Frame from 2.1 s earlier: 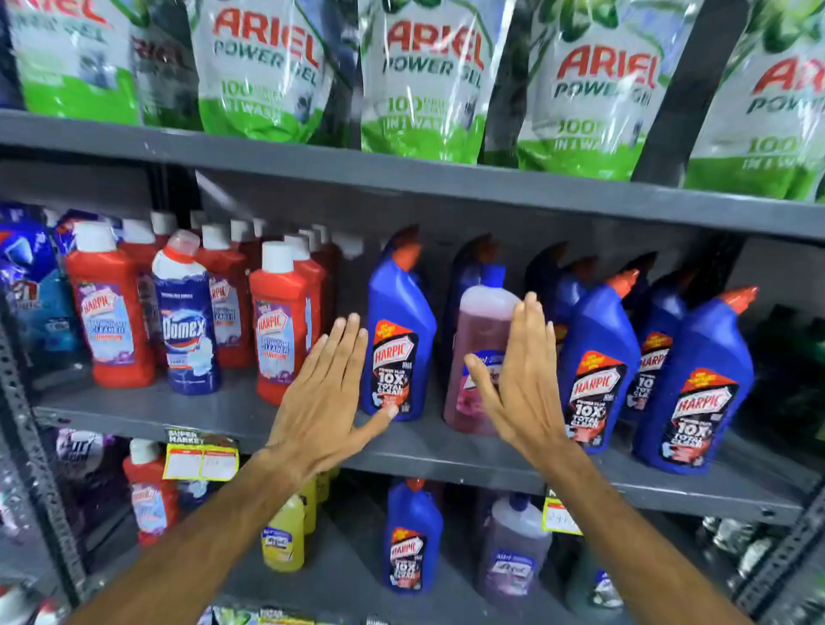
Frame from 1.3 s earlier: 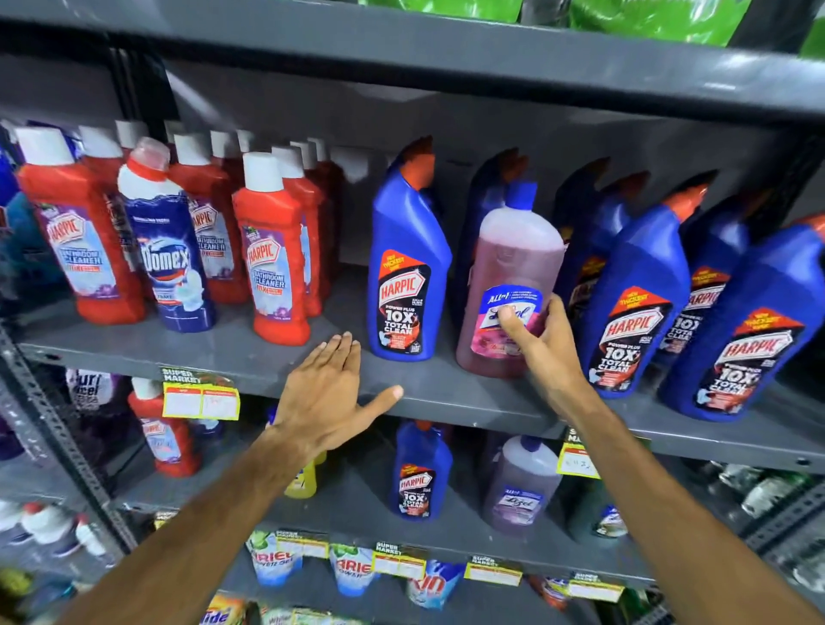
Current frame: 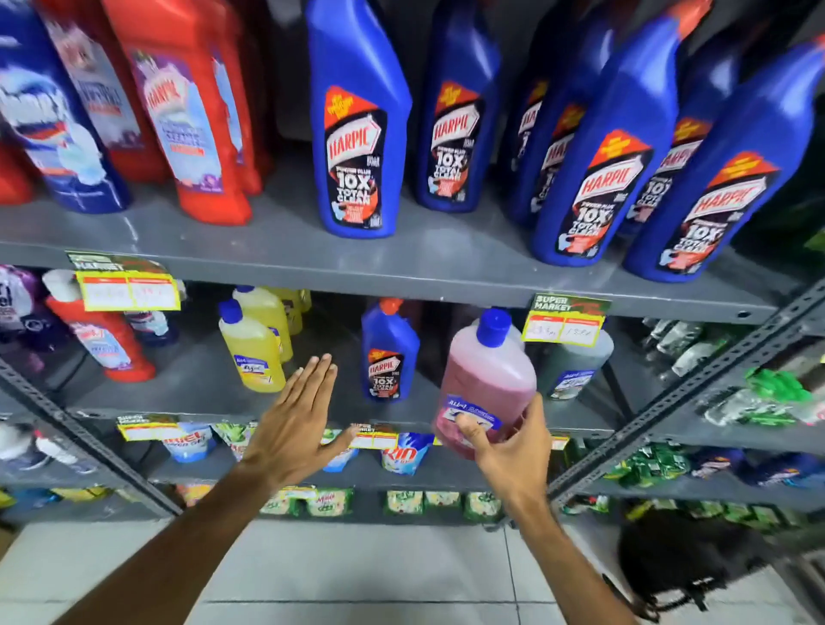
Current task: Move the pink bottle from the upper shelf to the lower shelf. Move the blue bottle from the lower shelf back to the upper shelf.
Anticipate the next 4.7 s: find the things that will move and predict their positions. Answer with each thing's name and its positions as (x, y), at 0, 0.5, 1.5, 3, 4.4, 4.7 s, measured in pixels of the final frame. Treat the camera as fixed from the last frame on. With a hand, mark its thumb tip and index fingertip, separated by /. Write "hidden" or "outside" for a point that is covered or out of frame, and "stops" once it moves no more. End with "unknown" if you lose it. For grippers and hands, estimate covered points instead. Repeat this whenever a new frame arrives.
pink Lizol bottle: (485, 384) (455, 375) (438, 364) stops
blue Harpic bottle: (388, 352) (388, 352) (388, 352) (429, 237) (464, 160) (464, 153)
left hand: (354, 426)/(328, 367) (362, 418)/(336, 368) (364, 420)/(338, 372) (357, 306)/(294, 202) (368, 273)/(308, 205) (369, 270)/(308, 202)
right hand: (457, 422)/(499, 395) (430, 394)/(470, 384) (397, 341)/(424, 314) (411, 214)/(455, 150) (445, 248)/(465, 199) (442, 243)/(463, 196)

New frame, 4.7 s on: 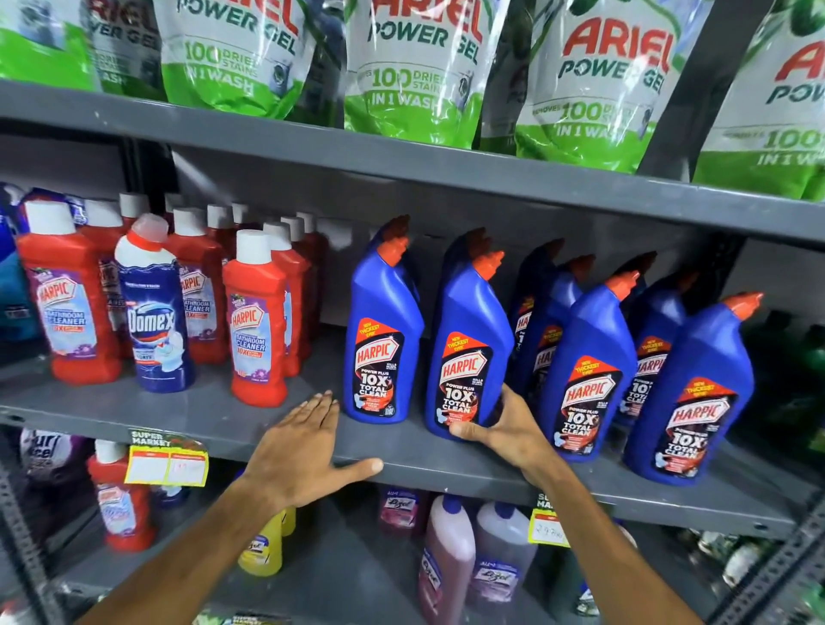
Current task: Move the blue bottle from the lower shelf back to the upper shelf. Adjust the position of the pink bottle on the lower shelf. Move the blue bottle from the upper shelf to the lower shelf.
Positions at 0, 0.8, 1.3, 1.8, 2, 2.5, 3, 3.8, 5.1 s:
pink Lizol bottle: (446, 561) (446, 561) (448, 541) (405, 523) (407, 524) (408, 523) (409, 525) (407, 538) (407, 538)
dark blue Domex bottle: (153, 308) (153, 308) (153, 308) (153, 308) (153, 308) (153, 308) (153, 308) (153, 308) (241, 314)
left hand: (379, 462)/(334, 390) outside/(337, 548) (365, 620)/(340, 544) (368, 620)/(341, 547) (368, 620)/(342, 547) (369, 617)/(344, 548) (368, 618)/(344, 546) outside/(226, 530) (57, 442)/(46, 379)
right hand: (446, 435)/(466, 390) (443, 580)/(474, 537) (420, 585)/(451, 571) (394, 570)/(415, 545) (388, 587)/(411, 553) (394, 588)/(411, 555) (392, 590)/(413, 554) (319, 583)/(335, 529) (150, 361)/(177, 341)

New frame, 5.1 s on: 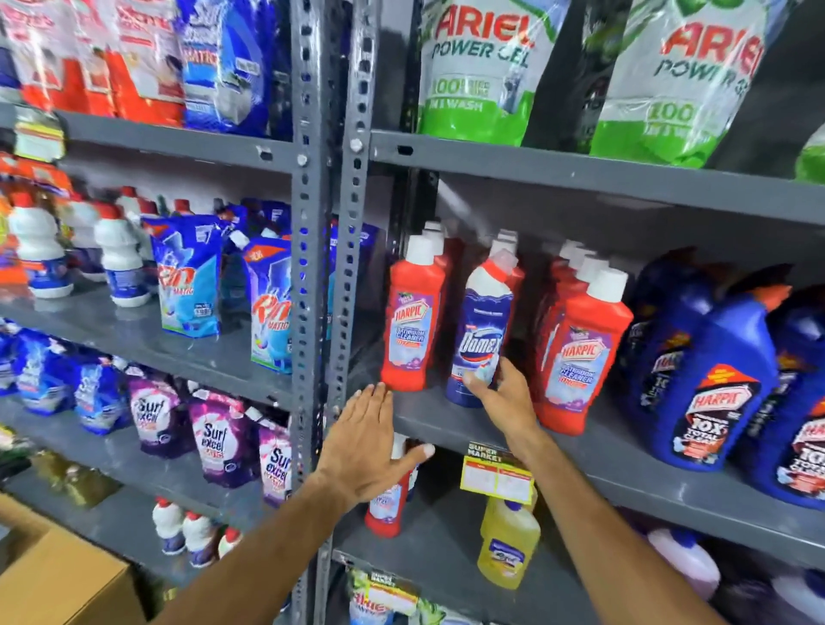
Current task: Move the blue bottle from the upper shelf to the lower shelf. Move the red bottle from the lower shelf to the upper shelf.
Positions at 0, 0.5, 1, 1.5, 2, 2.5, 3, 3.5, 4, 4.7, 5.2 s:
dark blue Domex bottle: (481, 331) (474, 342) (438, 412) (430, 547) (440, 506) (441, 480) (437, 488) stops
red Harpic bottle: (387, 505) (387, 505) (387, 505) (387, 505) (387, 505) (387, 505) (387, 505) (391, 496) (422, 518) (478, 345) (481, 339)
left hand: (429, 446)/(386, 384) (426, 450)/(385, 388) (397, 550)/(360, 472) (395, 596)/(362, 537) (398, 573)/(361, 537) (402, 568)/(364, 529) (399, 567)/(363, 530) (398, 568)/(360, 531) (396, 567)/(359, 505) (428, 422)/(379, 374) (431, 421)/(381, 380)
right hand: (463, 377)/(477, 360) (455, 391)/(471, 373) (425, 474)/(439, 442) (420, 583)/(432, 553) (427, 552)/(436, 526) (427, 522)/(442, 497) (388, 527)/(408, 501) (384, 521)/(393, 498) (412, 542)/(424, 509) (469, 372)/(485, 350) (472, 356)/(488, 337)

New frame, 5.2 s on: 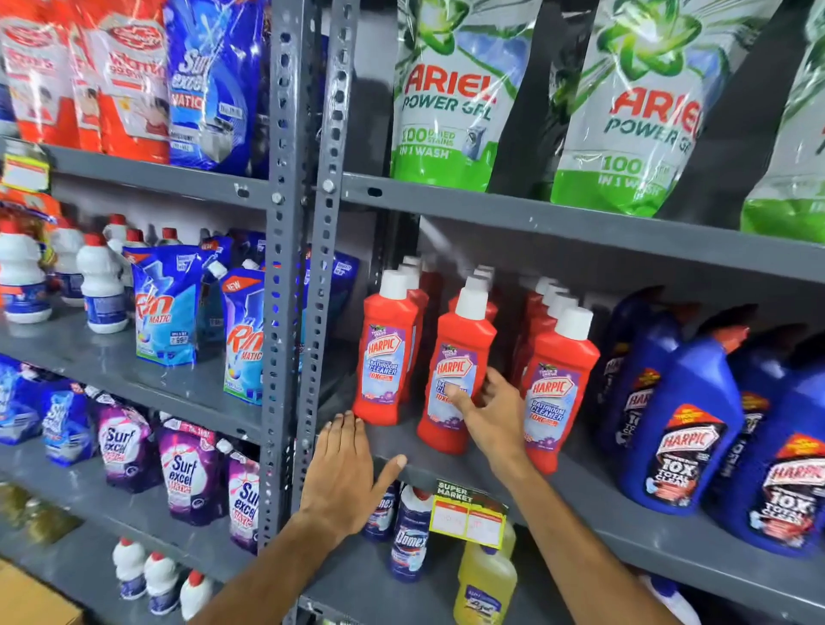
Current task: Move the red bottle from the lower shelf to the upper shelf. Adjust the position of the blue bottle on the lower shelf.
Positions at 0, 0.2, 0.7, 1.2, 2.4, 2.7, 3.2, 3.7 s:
dark blue Domex bottle: (411, 532) (411, 532) (411, 532) (411, 532) (418, 518) (406, 523) (362, 519) (368, 519)
red Harpic bottle: (456, 374) (457, 373) (458, 370) (457, 369) (469, 400) stops
left hand: (400, 459)/(354, 415) (400, 460)/(355, 414) (399, 460)/(355, 414) (398, 456)/(354, 412) (364, 617)/(329, 573) stops
right hand: (445, 391)/(461, 372) (441, 405)/(462, 379) (435, 440)/(453, 407) (437, 437)/(471, 400) (400, 575)/(421, 550) (386, 576)/(401, 559) (346, 573)/(361, 550) (350, 572)/(368, 551)

